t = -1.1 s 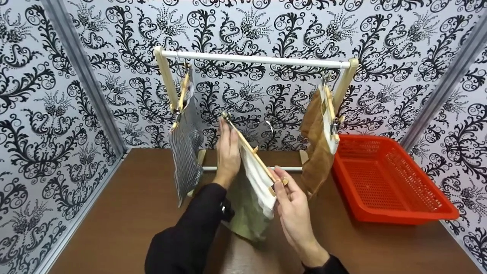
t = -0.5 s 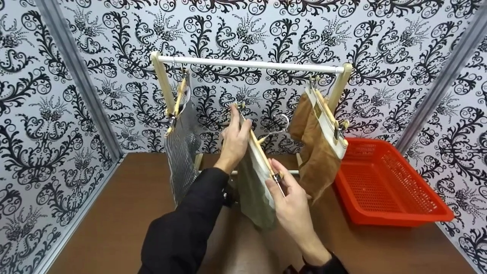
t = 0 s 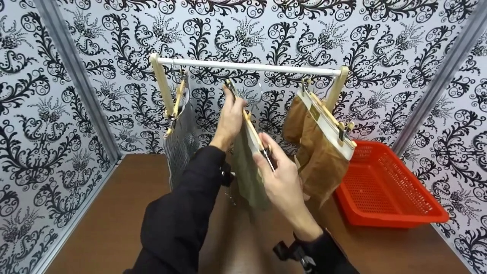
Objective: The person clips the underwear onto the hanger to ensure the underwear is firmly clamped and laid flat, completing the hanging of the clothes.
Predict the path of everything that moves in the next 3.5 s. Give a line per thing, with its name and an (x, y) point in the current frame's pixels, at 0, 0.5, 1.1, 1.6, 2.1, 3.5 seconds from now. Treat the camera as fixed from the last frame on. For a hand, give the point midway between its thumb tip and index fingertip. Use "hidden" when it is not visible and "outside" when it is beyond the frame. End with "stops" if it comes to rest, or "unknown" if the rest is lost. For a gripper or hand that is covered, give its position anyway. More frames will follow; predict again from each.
wooden clip hanger with green underwear: (250, 152) (247, 149) (254, 144) (257, 144) (258, 141) hidden
left hand: (237, 92) (234, 83) (241, 77) (250, 75) (253, 78) unknown
right hand: (260, 146) (260, 134) (268, 125) (269, 120) (268, 114) unknown

